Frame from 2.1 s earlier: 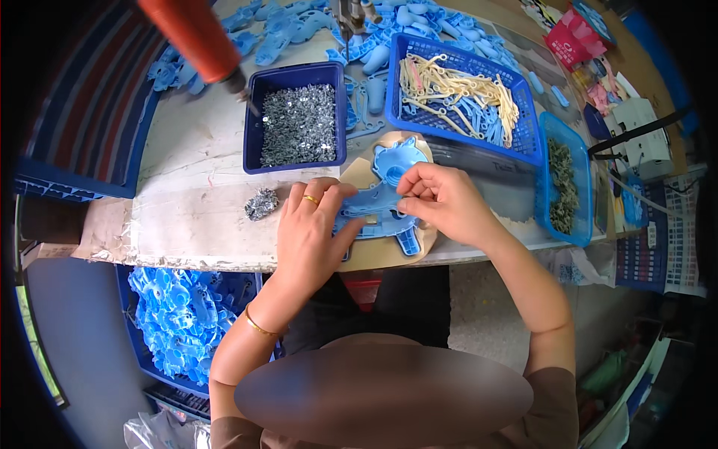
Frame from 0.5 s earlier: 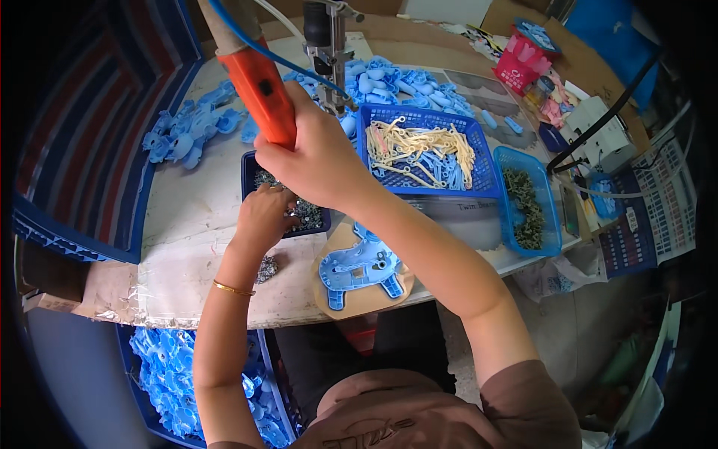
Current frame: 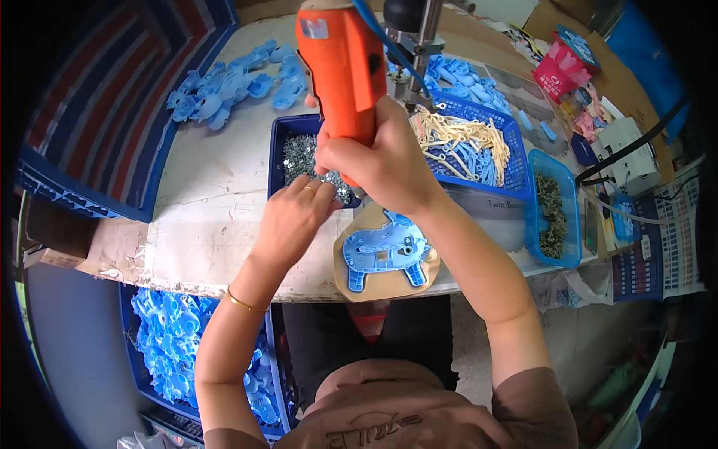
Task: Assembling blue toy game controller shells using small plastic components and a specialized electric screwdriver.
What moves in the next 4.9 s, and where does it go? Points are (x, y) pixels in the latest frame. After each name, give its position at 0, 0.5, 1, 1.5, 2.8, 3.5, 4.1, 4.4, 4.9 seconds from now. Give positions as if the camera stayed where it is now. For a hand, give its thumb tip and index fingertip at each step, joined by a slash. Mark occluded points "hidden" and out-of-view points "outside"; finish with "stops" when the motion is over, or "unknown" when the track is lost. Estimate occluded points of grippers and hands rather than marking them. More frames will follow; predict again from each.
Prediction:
orange electric screwdriver: (346, 90) (367, 111) (380, 110) (387, 117) (219, 13) stops
black auto-feed screwdriver with blue hose: (411, 31) (411, 31) (411, 31) (411, 31) (411, 31) (474, 150) (457, 56) (329, 25) (329, 25)
blue animal-shaped toy shell: (387, 245) (387, 245) (387, 245) (387, 245) (387, 245) (387, 245) (399, 249) (221, 329) hidden
small dark green plastic piece: (406, 245) (406, 245) (406, 245) (406, 245) (406, 245) (405, 253) (404, 262) hidden hidden
left hand: (337, 203)/(323, 201) (360, 243)/(356, 233) (358, 245)/(358, 239) (366, 260)/(358, 226) (376, 279)/(373, 241) (397, 272)/(399, 256) (383, 288)/(386, 276) (207, 372)/(198, 349) (334, 295)/(344, 261)
right hand: (319, 148)/(313, 107) (322, 183)/(310, 141) (328, 184)/(311, 140) (333, 196)/(315, 152) outside (446, 110)/(443, 47) unknown

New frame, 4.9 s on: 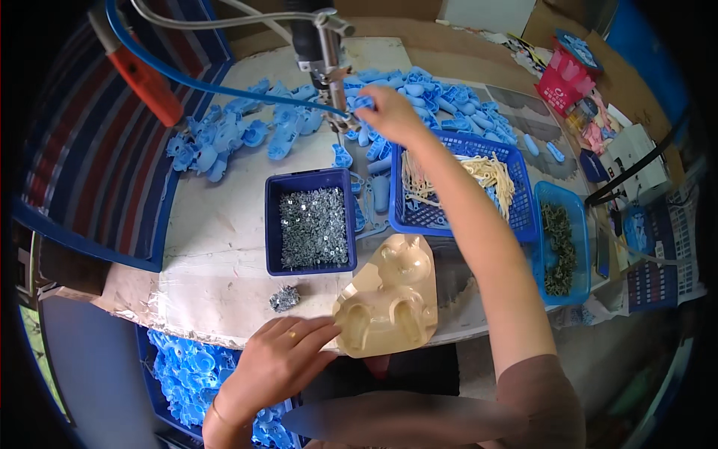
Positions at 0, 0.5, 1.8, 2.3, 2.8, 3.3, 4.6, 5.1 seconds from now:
blue plastic toy leg: (359, 103) (439, 294) (365, 319) (364, 318) (353, 314) (359, 313) (348, 321) (353, 333)
blue plastic toy leg: hidden hidden hidden hidden hidden hidden (431, 135) (407, 323)
left hand: (329, 355)/(337, 326) (419, 336)/(445, 317) (363, 355)/(368, 336) (352, 355)/(356, 338) (347, 351)/(351, 333) (351, 350)/(353, 333) (342, 351)/(346, 338) (337, 347)/(343, 328)
right hand: (359, 118)/(359, 105) (453, 284)/(436, 278) (412, 93)/(411, 95) (412, 120)/(412, 108) (417, 104)/(411, 92) (379, 96)/(371, 90) (443, 121)/(428, 125) (393, 313)/(391, 302)

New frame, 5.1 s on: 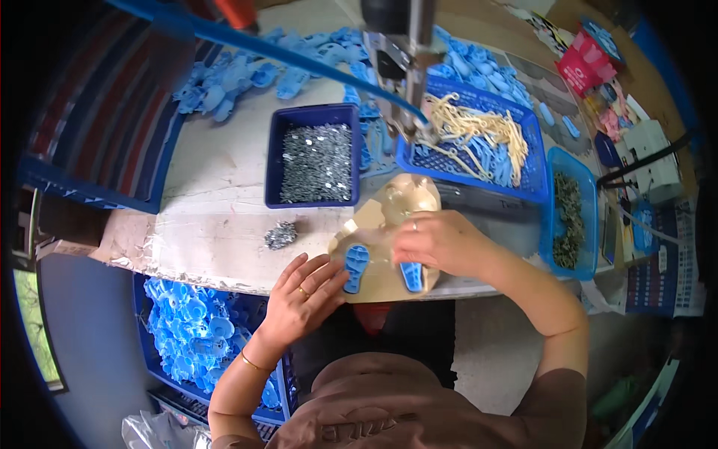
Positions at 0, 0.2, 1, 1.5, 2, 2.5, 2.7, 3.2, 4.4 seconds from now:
blue animal-shaped toy shell: hidden hidden (163, 185) (323, 295) (386, 240) (387, 237) (382, 238) (395, 241) (395, 241)
thin blue plastic link rod: hidden hidden hidden hidden hidden hidden hidden (487, 152) (414, 261)
left hand: (335, 294)/(344, 273) (250, 209)/(249, 198) (132, 209)/(133, 203) (291, 240)/(303, 226) (351, 280)/(337, 225) (352, 282)/(346, 231) (347, 282)/(344, 236) (361, 289)/(371, 261) (407, 274)/(423, 259)
right hand: (398, 261)/(396, 249) (406, 256)/(406, 244) (388, 261)/(388, 254) (358, 335)/(328, 338) (396, 275)/(380, 261) (402, 275)/(376, 250) (398, 260)/(383, 243) (489, 150)/(491, 146) (560, 197)/(559, 186)

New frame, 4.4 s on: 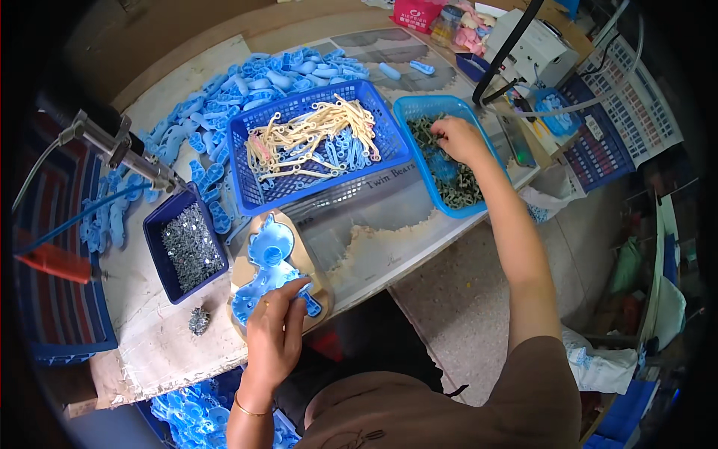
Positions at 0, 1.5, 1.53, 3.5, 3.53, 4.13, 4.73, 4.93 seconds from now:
orange electric screwdriver: (54, 260) (54, 260) (54, 260) (54, 260) (54, 260) (118, 176) (158, 163) (164, 177)
thin blue plastic link rod: (296, 291) (291, 294) (291, 295) (273, 293) stops
small dark green plastic piece: (435, 137) (284, 290) (284, 291) (287, 286) (286, 285) (276, 289) stops
left hand: (298, 305)/(303, 285) (294, 299)/(282, 297) (294, 300)/(283, 299) (267, 303)/(258, 300) (267, 303)/(258, 300) (193, 273)/(189, 268) (206, 253)/(201, 250) (236, 277)/(225, 276)
right hand: (441, 137)/(435, 128) (289, 276)/(291, 274) (289, 276)/(291, 274) (295, 272)/(291, 268) (294, 270)/(291, 266) (80, 234)/(72, 188) (131, 255)/(118, 216) (140, 274)/(126, 245)

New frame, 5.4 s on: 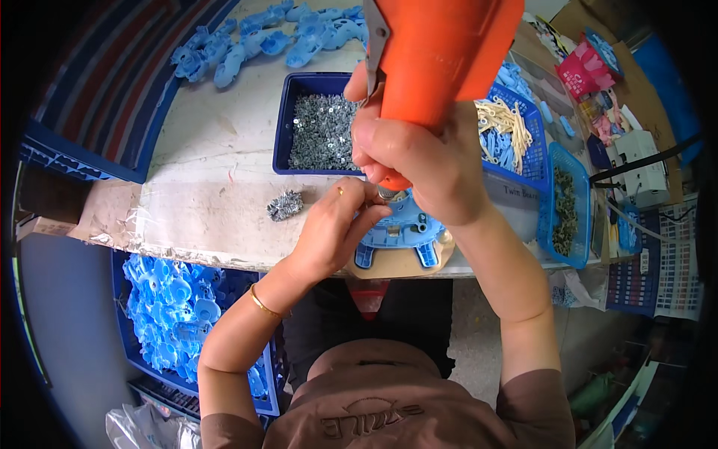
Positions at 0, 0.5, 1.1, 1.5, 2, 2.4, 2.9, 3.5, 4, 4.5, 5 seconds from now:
orange electric screwdriver: (432, 67) (402, 109) (383, 100) (234, 31) stops
black auto-feed screwdriver with blue hose: (406, 19) (406, 19) (406, 19) (406, 19) (500, 113) (491, 126) (527, 124) (488, 139) (550, 122) (536, 64) outside
blue animal-shaped toy shell: (402, 227) (402, 227) (402, 227) (402, 227) (402, 227) (402, 227) (402, 227) (402, 227) (402, 227) (408, 215) (236, 309)
left hand: (385, 224)/(373, 199) (383, 240)/(369, 187) (382, 238)/(368, 185) (386, 261)/(392, 231) (399, 255)/(410, 238) (399, 251)/(407, 237) (405, 231)/(411, 223) (406, 217)/(407, 209) (355, 204)/(350, 202) (393, 250)/(391, 234) (226, 335)/(219, 328)
right hand: (364, 125)/(351, 89) (353, 166)/(349, 137) (338, 170)/(341, 137) unknown

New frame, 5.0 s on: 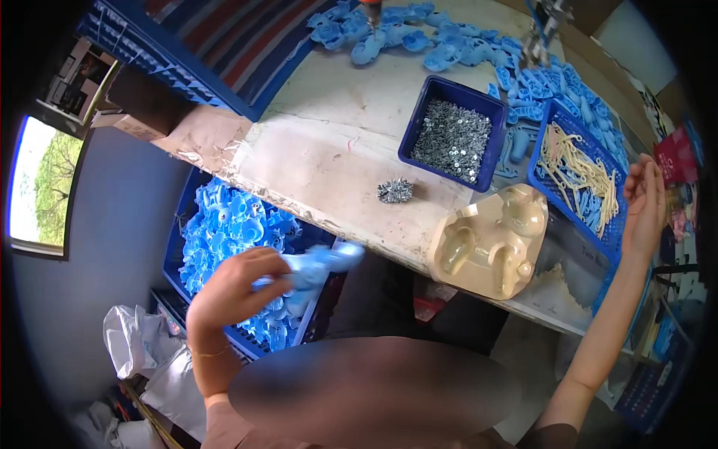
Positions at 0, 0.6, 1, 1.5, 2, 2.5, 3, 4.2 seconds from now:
blue plastic toy leg: hidden hidden hidden (585, 177) (559, 237) (521, 259) (514, 277) (514, 277)
blue plastic toy leg: hidden hidden hidden hidden hidden (573, 222) (449, 253) hidden
left hand: (287, 290)/(283, 280) (183, 249)/(177, 234) (330, 264)/(341, 242) (542, 234)/(567, 206) (475, 286)/(502, 272) (471, 301)/(490, 286) (392, 239)/(402, 236) (376, 240)/(381, 214)
right hand: (647, 163)/(638, 152) (622, 157)/(618, 156) (580, 132)/(580, 123) (571, 176)/(560, 171) (557, 104)/(563, 99) (583, 213)/(577, 206) (453, 249)/(458, 228) (412, 302)/(408, 275)

